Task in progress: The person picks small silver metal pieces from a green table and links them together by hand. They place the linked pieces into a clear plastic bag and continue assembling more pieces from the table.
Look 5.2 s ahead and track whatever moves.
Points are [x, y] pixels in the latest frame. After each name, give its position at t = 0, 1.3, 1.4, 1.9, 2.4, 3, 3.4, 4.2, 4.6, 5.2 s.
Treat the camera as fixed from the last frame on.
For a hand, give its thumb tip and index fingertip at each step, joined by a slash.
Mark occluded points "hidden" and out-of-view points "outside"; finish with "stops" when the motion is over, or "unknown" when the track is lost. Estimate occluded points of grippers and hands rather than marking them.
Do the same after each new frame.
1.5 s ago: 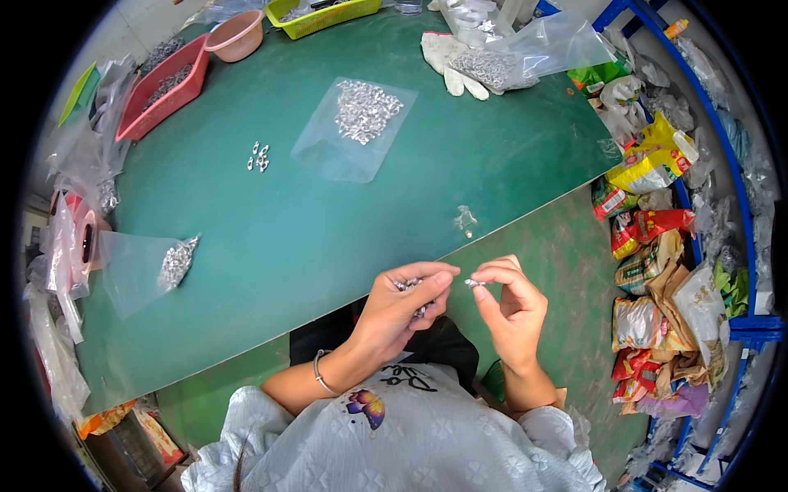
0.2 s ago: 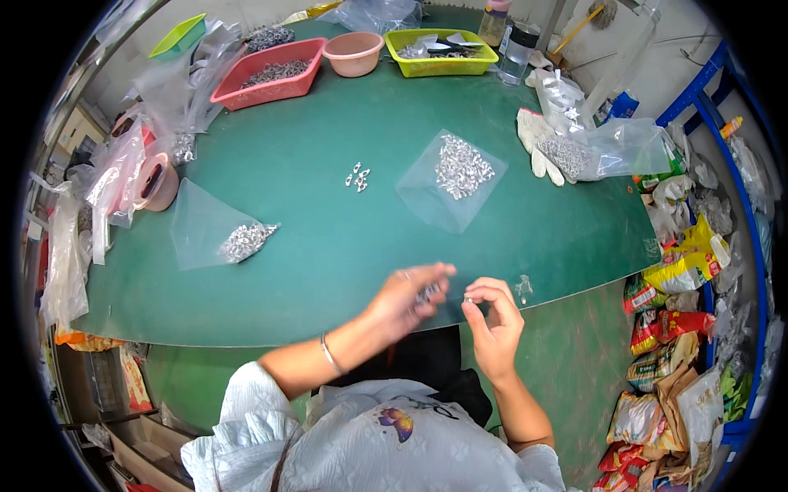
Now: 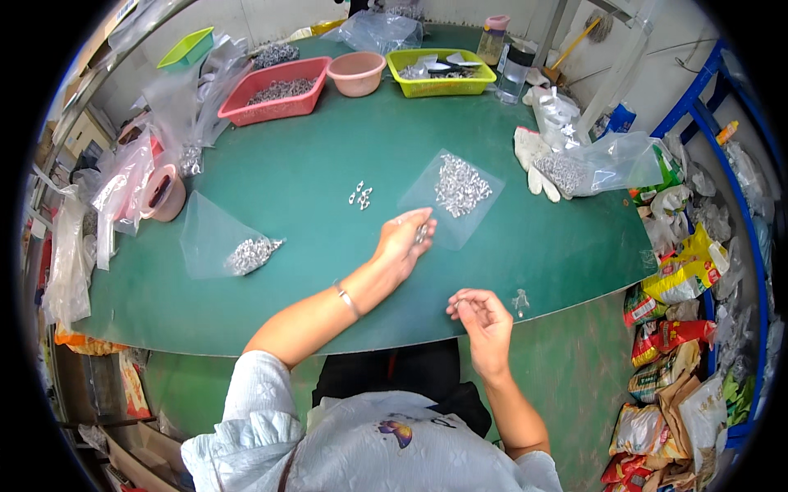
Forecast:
handful of silver metal pieces: [421, 234] hidden hidden hidden [315, 271] [319, 312] [325, 321] [327, 338] [334, 337] [343, 335]
linked silver metal pieces: hidden hidden hidden hidden hidden [351, 293] [360, 312] [374, 331] stops
left hand: [427, 210]/[432, 212] [371, 193]/[360, 188] [366, 191]/[356, 186] [352, 196]/[353, 184] [315, 255]/[323, 248] [348, 303]/[349, 281] [343, 317]/[358, 307] [364, 338]/[368, 327] [357, 329]/[383, 333] [344, 323]/[374, 276]
right hand: [460, 305]/[460, 297] [396, 204]/[387, 185] [395, 205]/[388, 189] [384, 224]/[379, 212] [348, 215]/[343, 200] [353, 302]/[353, 284] [361, 321]/[361, 303] [370, 341]/[370, 319] [366, 345]/[370, 327] [375, 333]/[364, 305]

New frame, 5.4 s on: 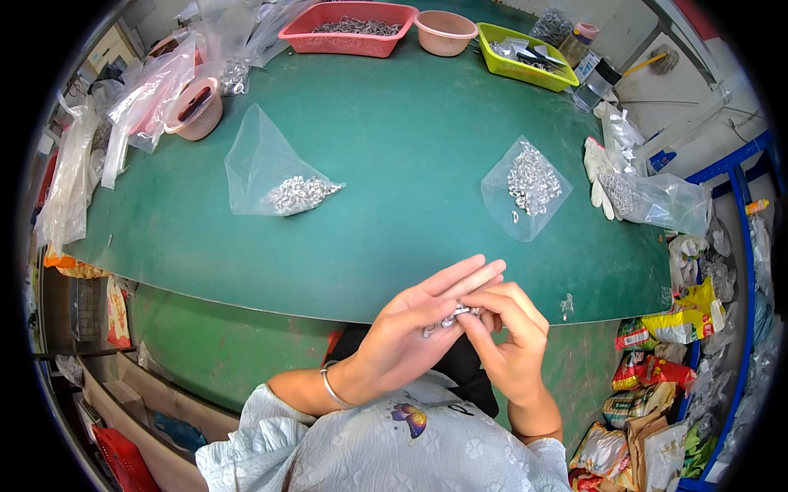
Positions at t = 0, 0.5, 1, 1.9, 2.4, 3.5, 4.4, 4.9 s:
handful of silver metal pieces: [440, 322] [421, 316] [416, 330] [431, 316] [420, 320] hidden [424, 314] [431, 321]
linked silver metal pieces: [469, 311] [489, 307] [482, 322] [480, 312] [479, 307] [474, 319] [494, 319] [493, 317]
left hand: [454, 299]/[482, 259] [461, 325]/[467, 294] [467, 335]/[475, 315] [443, 315]/[462, 255] [462, 320]/[465, 299] [454, 303]/[473, 319] [427, 269]/[465, 252] [470, 323]/[475, 318]
right hand: [465, 316]/[467, 297] [482, 314]/[488, 299] [478, 326]/[485, 313] [449, 315]/[452, 292] [489, 307]/[477, 299] [457, 321]/[476, 310] [456, 316]/[463, 303] [490, 322]/[484, 310]

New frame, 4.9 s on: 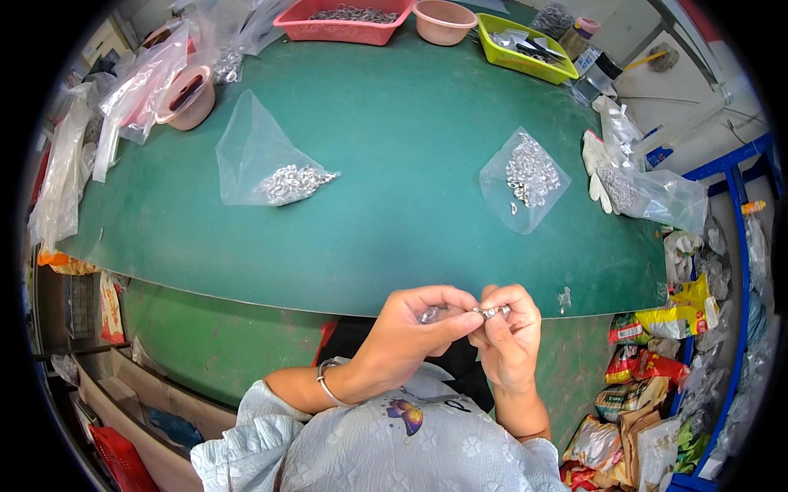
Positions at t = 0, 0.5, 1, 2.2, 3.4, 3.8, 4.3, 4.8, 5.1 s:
clear plastic bag of silver pieces: [527, 176] [527, 176] [527, 176] [708, 384] outside outside outside outside outside
linked silver metal pieces: [494, 311] [495, 321] [530, 308] hidden hidden hidden hidden hidden hidden
left hand: [470, 318]/[475, 312] [469, 322]/[476, 313] [494, 236]/[486, 230] [735, 362]/[726, 368] outside outside unknown
right hand: [490, 317]/[484, 304] [483, 321]/[482, 309] [542, 295]/[534, 286] unknown

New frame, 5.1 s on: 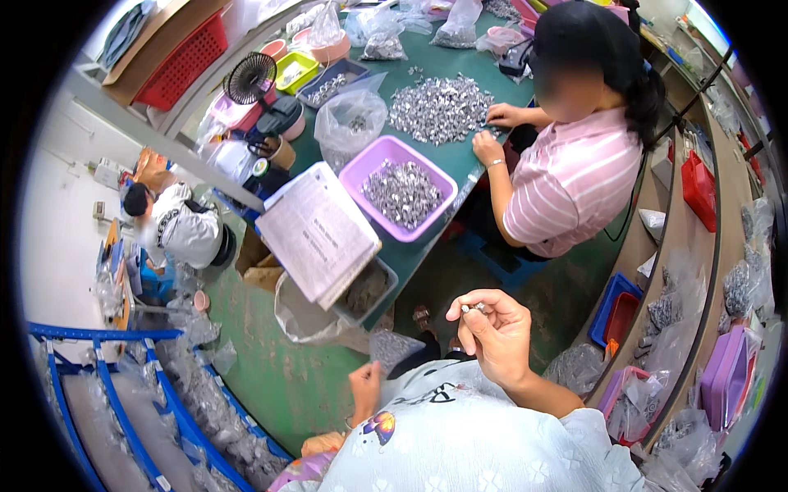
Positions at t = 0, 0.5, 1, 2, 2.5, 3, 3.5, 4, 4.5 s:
clear plastic bag of silver pieces: [392, 349] [405, 329] [409, 326] [412, 314] [408, 248] [309, 185] [297, 219] stops
linked silver metal pieces: [474, 307] [455, 168] [458, 152] [451, 202] [445, 239] hidden hidden hidden [420, 234]
left hand: [378, 363]/[381, 372] [394, 347]/[388, 358] [389, 348]/[389, 360] [397, 336]/[396, 347] [386, 290]/[390, 307] [270, 191]/[265, 208] [270, 232]/[269, 241] [263, 257]/[268, 255] [428, 243]/[422, 222]
right hand: [467, 309]/[458, 294] [449, 162]/[448, 160] [455, 149]/[454, 149] [472, 152]/[469, 149] [448, 225]/[443, 226] [369, 241]/[357, 215] [320, 253]/[306, 234] [366, 233]/[362, 235] [429, 236]/[415, 220]

